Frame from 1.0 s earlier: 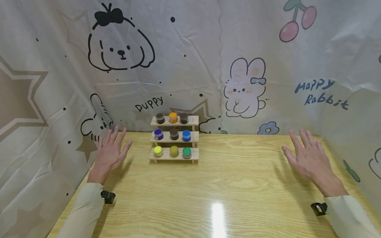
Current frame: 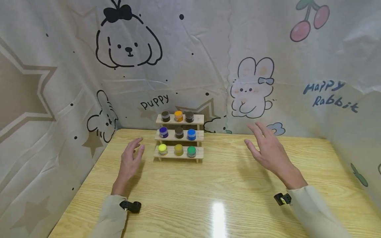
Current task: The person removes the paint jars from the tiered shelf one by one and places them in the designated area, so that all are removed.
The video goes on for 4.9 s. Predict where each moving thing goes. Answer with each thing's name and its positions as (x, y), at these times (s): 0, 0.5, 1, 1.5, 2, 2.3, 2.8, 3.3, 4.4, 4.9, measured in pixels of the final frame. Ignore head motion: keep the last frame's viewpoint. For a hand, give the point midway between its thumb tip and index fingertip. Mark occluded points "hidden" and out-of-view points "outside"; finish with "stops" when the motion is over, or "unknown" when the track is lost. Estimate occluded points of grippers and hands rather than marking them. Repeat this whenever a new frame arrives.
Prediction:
dark brown paint jar: (189, 117) (189, 117) (189, 117) (189, 117) (190, 117) (196, 116) (212, 121) (216, 129) (218, 137) (218, 138)
left hand: (144, 141) (155, 145) (158, 149) stops
right hand: (245, 132) (220, 123) (203, 116) (191, 114) (190, 116) (195, 115) (211, 120) (215, 128) (217, 137) (220, 135)

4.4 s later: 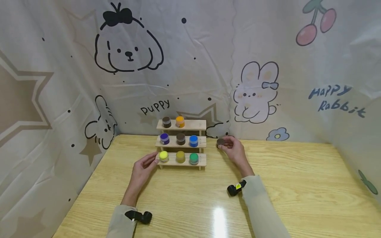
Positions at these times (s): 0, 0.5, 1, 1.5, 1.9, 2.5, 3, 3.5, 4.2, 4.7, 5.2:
orange paint jar: (180, 122) (180, 122) (180, 122) (180, 122) (180, 122) (180, 121) (181, 121) (196, 123) (225, 133) (236, 136) (237, 142)
right hand: (220, 142) (223, 140) (218, 132) (198, 129) (186, 123) (179, 119) (180, 120) (195, 123) (223, 131) (233, 135) (235, 140)

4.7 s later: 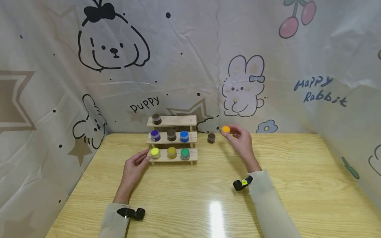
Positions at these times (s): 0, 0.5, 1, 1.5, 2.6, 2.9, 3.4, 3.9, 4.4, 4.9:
orange paint jar: (226, 131) (227, 136) stops
dark brown paint jar: (157, 119) (157, 119) (157, 119) (157, 119) (157, 119) (157, 119) (157, 119) (157, 119) (158, 119) (165, 117)
right hand: (223, 129) (226, 134) (225, 136) (226, 135) (191, 123) (174, 119) (162, 116) (157, 117) (159, 118) (165, 116)

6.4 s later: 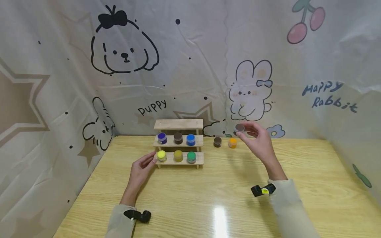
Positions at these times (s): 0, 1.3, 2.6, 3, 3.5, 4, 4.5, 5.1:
dark brown paint jar: (239, 129) (249, 144) hidden hidden (248, 144) stops
blue paint jar: (190, 140) (190, 140) (190, 140) (190, 140) (190, 140) (191, 139) (192, 140) (203, 144)
right hand: (237, 128) (248, 143) (236, 131) (222, 134) (198, 138) (190, 138) (191, 139) (202, 142)

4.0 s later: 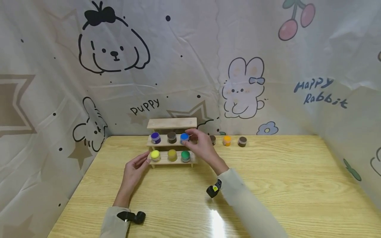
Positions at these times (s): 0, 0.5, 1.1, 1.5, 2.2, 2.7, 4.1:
blue paint jar: (185, 138) (186, 139) (197, 142) (205, 144) (213, 152) stops
right hand: (184, 137) (185, 138) (195, 141) (204, 144) (212, 149) (212, 151) (178, 136)

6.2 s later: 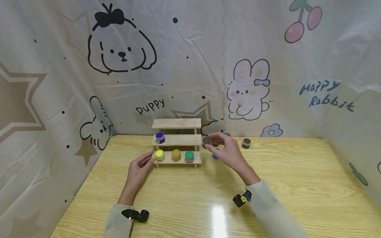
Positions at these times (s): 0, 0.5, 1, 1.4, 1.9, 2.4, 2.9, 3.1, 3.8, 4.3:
dark brown paint jar: (207, 142) (221, 143) (232, 144) (234, 147) (234, 151) (233, 153) (233, 154) (233, 154) (233, 154) hidden
right hand: (206, 141) (220, 143) (231, 143) (233, 145) (233, 150) (232, 151) (233, 152) (233, 152) (226, 146) (208, 144)

